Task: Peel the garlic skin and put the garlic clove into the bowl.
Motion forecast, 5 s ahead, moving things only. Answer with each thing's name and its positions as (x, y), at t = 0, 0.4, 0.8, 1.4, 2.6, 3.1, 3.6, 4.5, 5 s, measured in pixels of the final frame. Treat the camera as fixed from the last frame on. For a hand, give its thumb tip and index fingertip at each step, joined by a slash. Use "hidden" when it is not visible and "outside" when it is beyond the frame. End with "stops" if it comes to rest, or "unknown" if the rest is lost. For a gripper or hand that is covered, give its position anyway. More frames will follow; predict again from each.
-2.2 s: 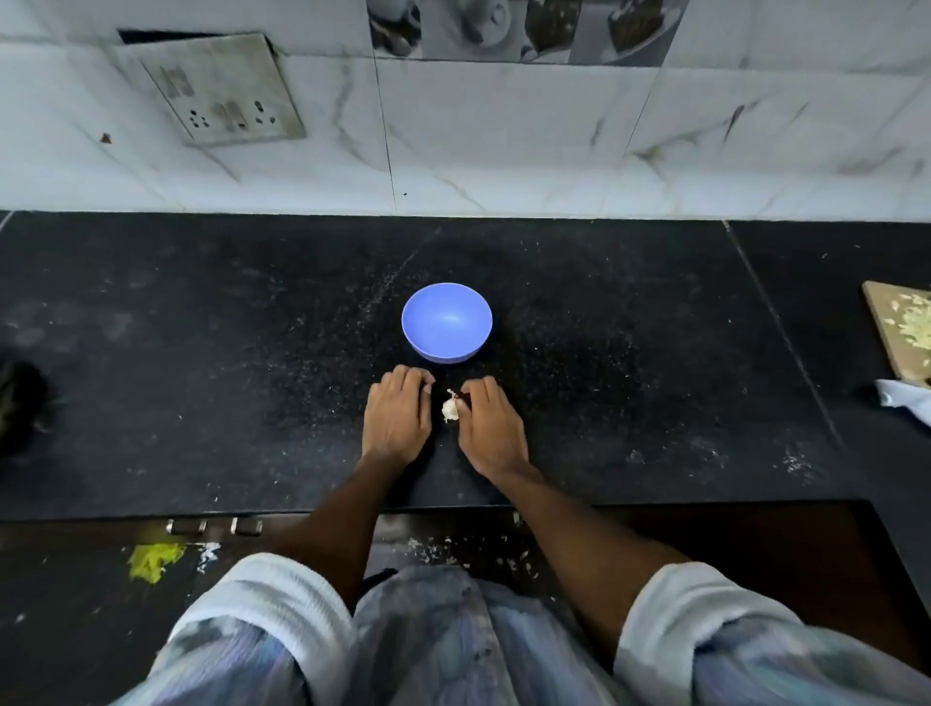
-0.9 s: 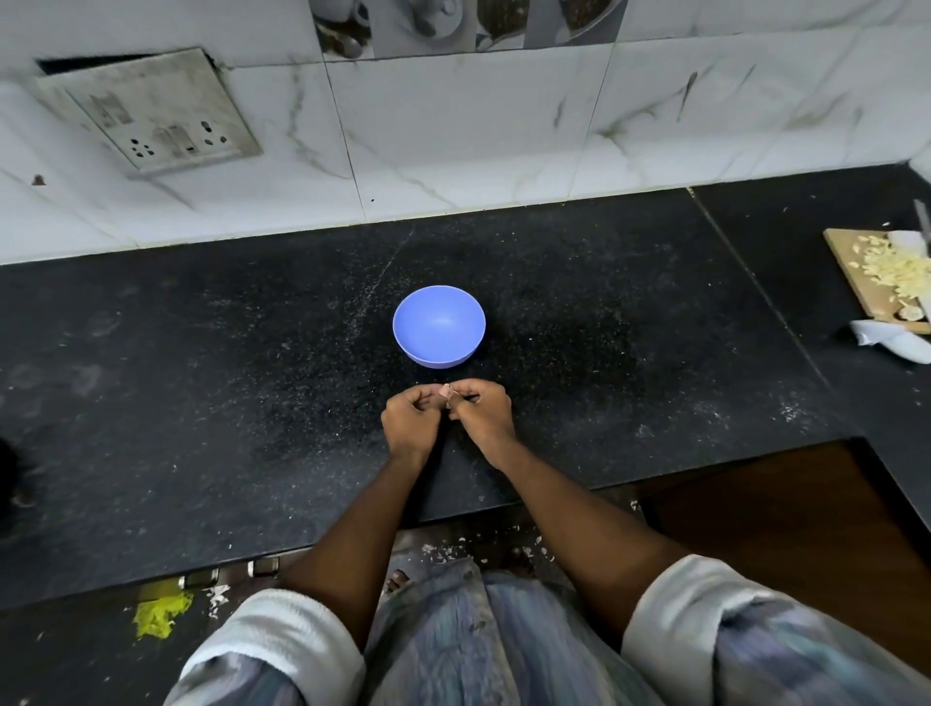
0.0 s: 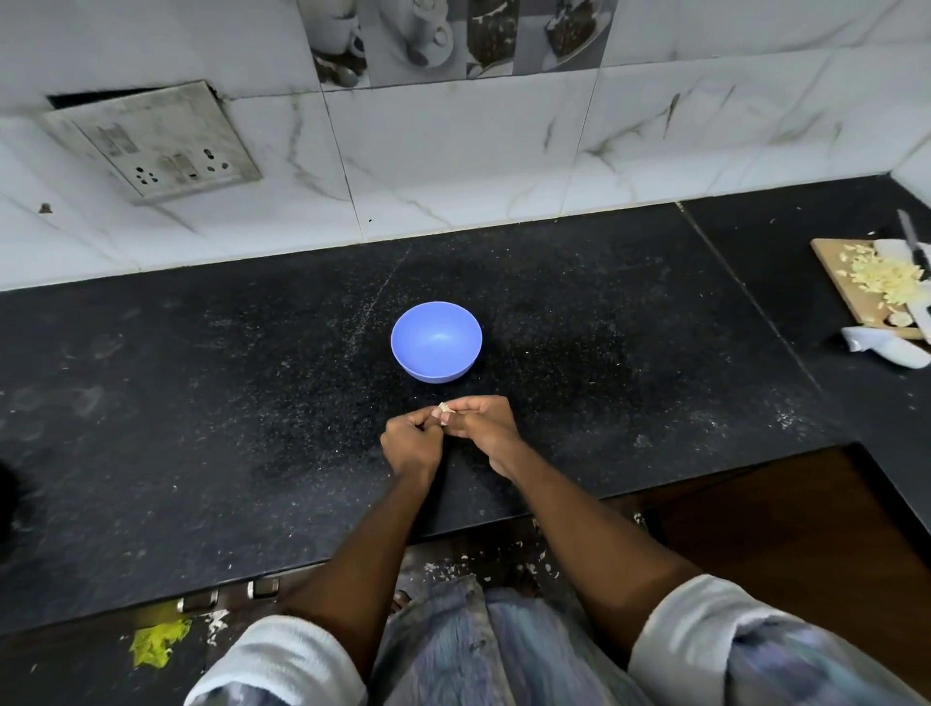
left hand: (435, 418)/(438, 410) (448, 402)/(443, 406) (440, 405)/(441, 407) (436, 403)/(442, 408) (427, 404)/(432, 403) (423, 405)/(424, 400) (435, 420)/(441, 407) (423, 409)/(432, 405) (429, 416)/(433, 408)
right hand: (438, 416)/(441, 409) (445, 414)/(436, 410) (453, 408)/(438, 409) (461, 414)/(453, 407) (457, 433)/(440, 427) (437, 411)/(434, 403) (446, 404)/(447, 406) (447, 418)/(439, 410) (433, 419)/(435, 415)

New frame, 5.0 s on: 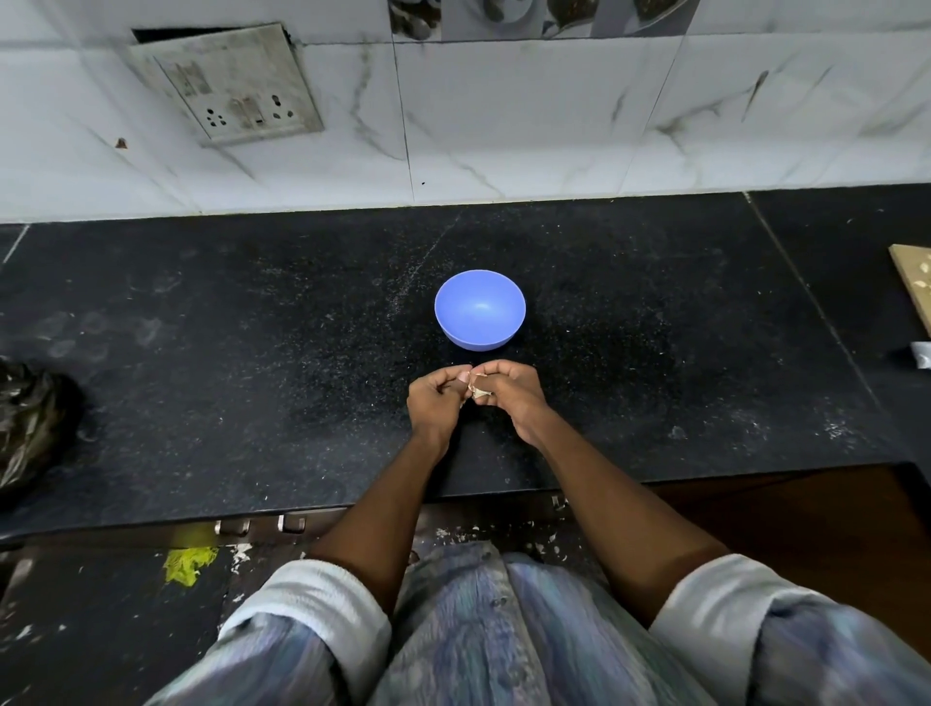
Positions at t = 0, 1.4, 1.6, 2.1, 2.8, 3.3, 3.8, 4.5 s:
right hand: (469, 384)/(472, 382) (470, 386)/(472, 379) (468, 387)/(468, 379) (480, 380)/(472, 371) (474, 388)/(472, 377) (480, 379)/(476, 370) (477, 379)/(473, 369) (492, 381)/(493, 370)

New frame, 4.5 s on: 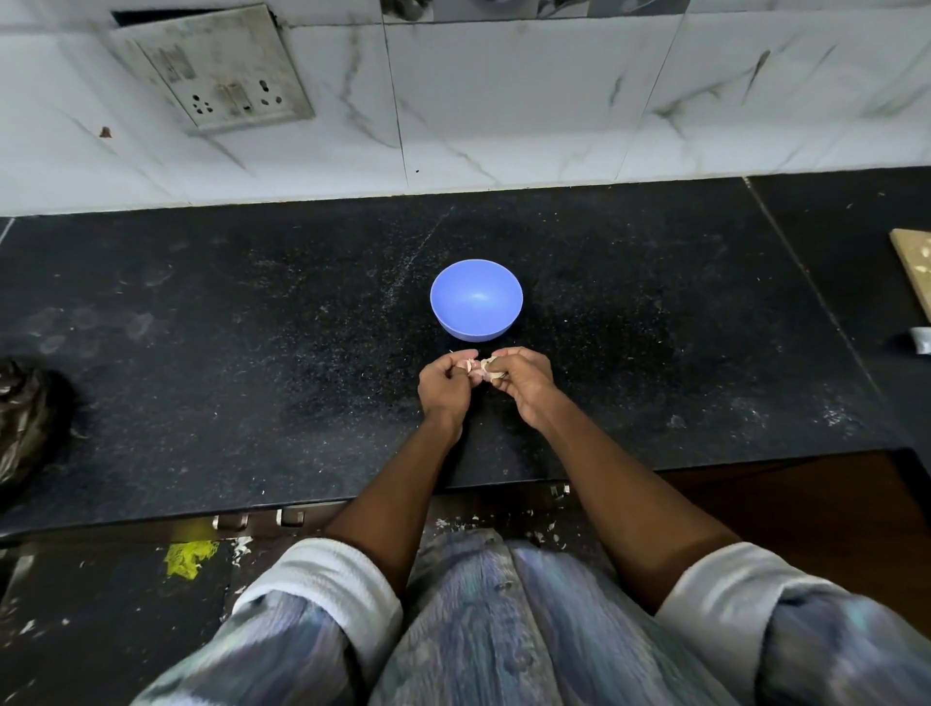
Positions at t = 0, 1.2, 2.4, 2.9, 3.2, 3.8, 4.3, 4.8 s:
small white garlic bulb: (484, 368) (530, 359) (509, 358) (501, 380) (519, 362) (511, 362) (516, 353) (486, 361)
left hand: (462, 368)/(476, 358) (483, 351)/(492, 348) (462, 365)/(472, 353) (456, 371)/(462, 358) (448, 362)/(464, 354) (454, 368)/(473, 353) (442, 379)/(455, 360) (439, 376)/(451, 360)
right hand: (489, 373)/(490, 361) (525, 362)/(519, 354) (496, 368)/(489, 358) (492, 393)/(480, 384) (510, 375)/(498, 363) (497, 372)/(489, 363) (503, 362)/(499, 343) (463, 366)/(463, 353)

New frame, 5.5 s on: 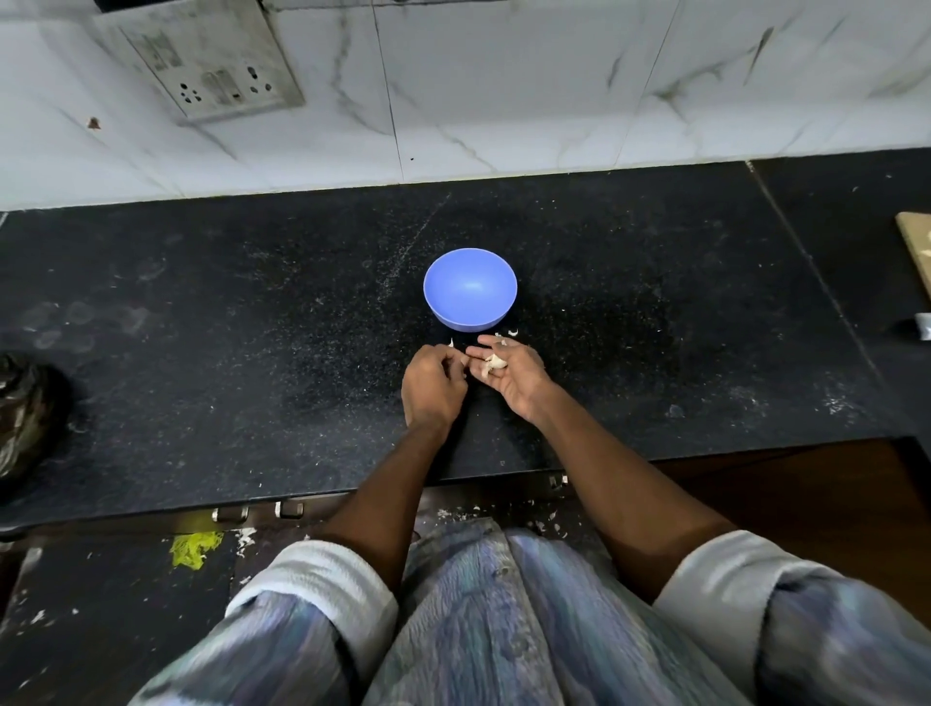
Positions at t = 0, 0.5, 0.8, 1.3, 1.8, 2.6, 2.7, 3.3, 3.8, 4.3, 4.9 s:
small white garlic bulb: (496, 362) (481, 362) (476, 363) (476, 355) (478, 360) (476, 366) (474, 368) (474, 359) (472, 356) (479, 360) (470, 358)
left hand: (455, 363)/(459, 364) (447, 378)/(461, 363) (435, 371)/(446, 363) (484, 369)/(473, 353) (475, 362)/(471, 355) (463, 362)/(469, 358) (459, 367)/(468, 360) (424, 372)/(442, 348) (478, 366)/(470, 351) (456, 357)/(466, 349) (470, 360)/(463, 351)
right hand: (491, 348)/(476, 343) (479, 356)/(468, 345) (473, 357)/(467, 351) (473, 357)/(473, 349) (480, 367)/(473, 354) (475, 363)/(470, 356) (471, 363)/(469, 359) (471, 363)/(465, 351) (468, 365)/(470, 354) (487, 370)/(478, 355) (472, 365)/(469, 351)

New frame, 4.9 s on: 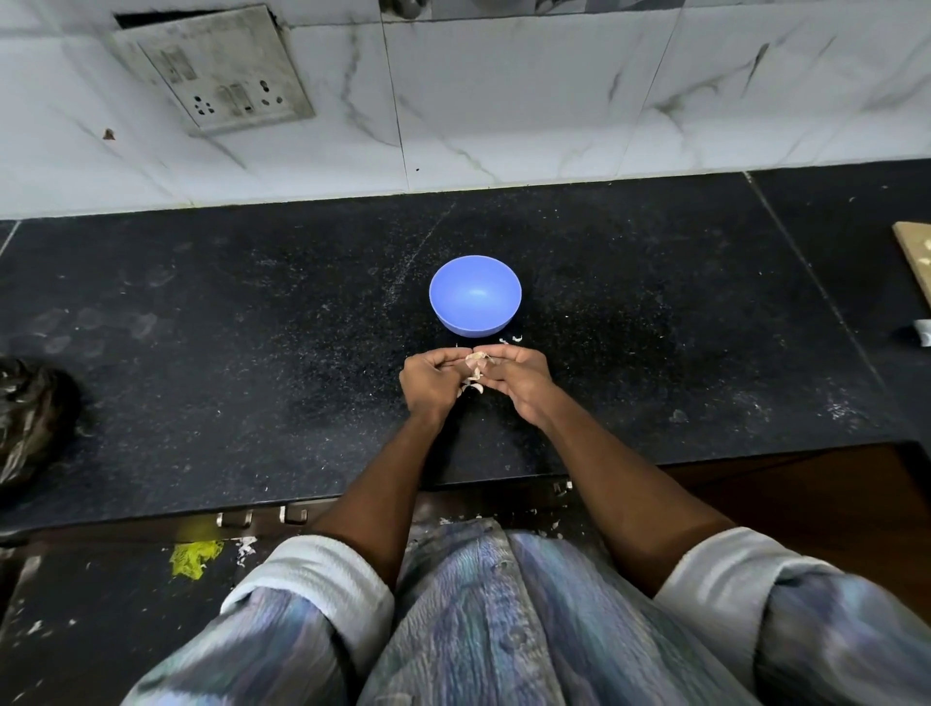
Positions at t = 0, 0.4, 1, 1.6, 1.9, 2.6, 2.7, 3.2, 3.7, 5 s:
left hand: (475, 365)/(468, 356) (457, 368)/(466, 358) (445, 366)/(462, 355) (438, 381)/(457, 362) (436, 372)/(454, 361) (474, 362)/(472, 353) (470, 361)/(473, 354) (482, 367)/(474, 359) (470, 365)/(471, 362) (468, 368)/(484, 358)

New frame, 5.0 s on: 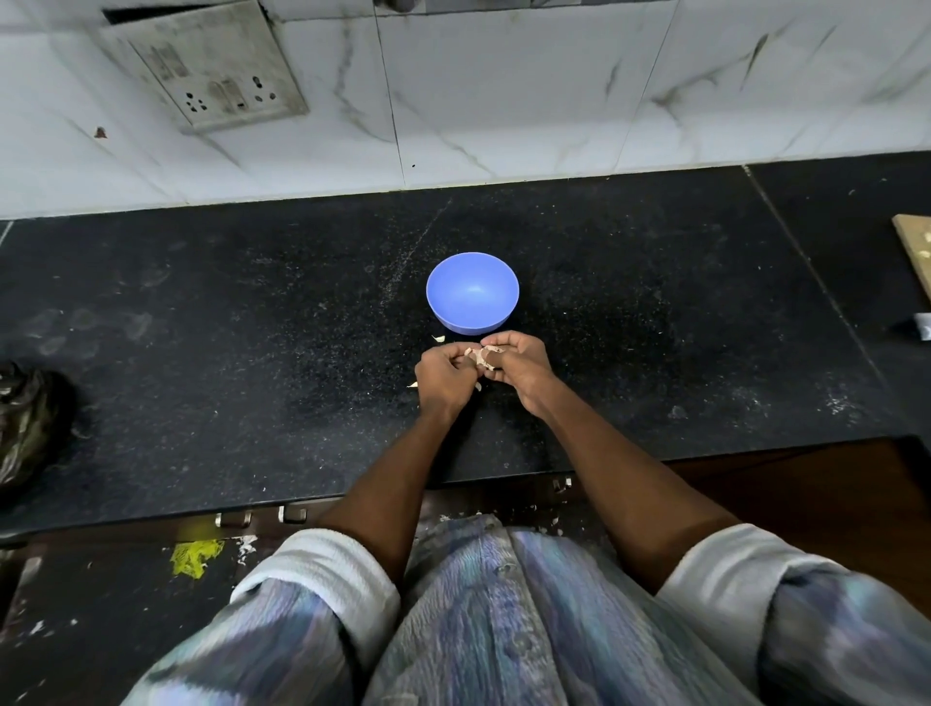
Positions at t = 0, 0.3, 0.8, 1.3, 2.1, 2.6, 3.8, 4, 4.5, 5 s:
left hand: (466, 366)/(481, 356) (473, 354)/(474, 353) (481, 355)/(481, 359) (478, 356)/(475, 350) (468, 351)/(468, 350) (465, 362)/(466, 357) (468, 361)/(469, 361) (462, 359)/(467, 357) (453, 354)/(451, 351) (479, 360)/(469, 358)

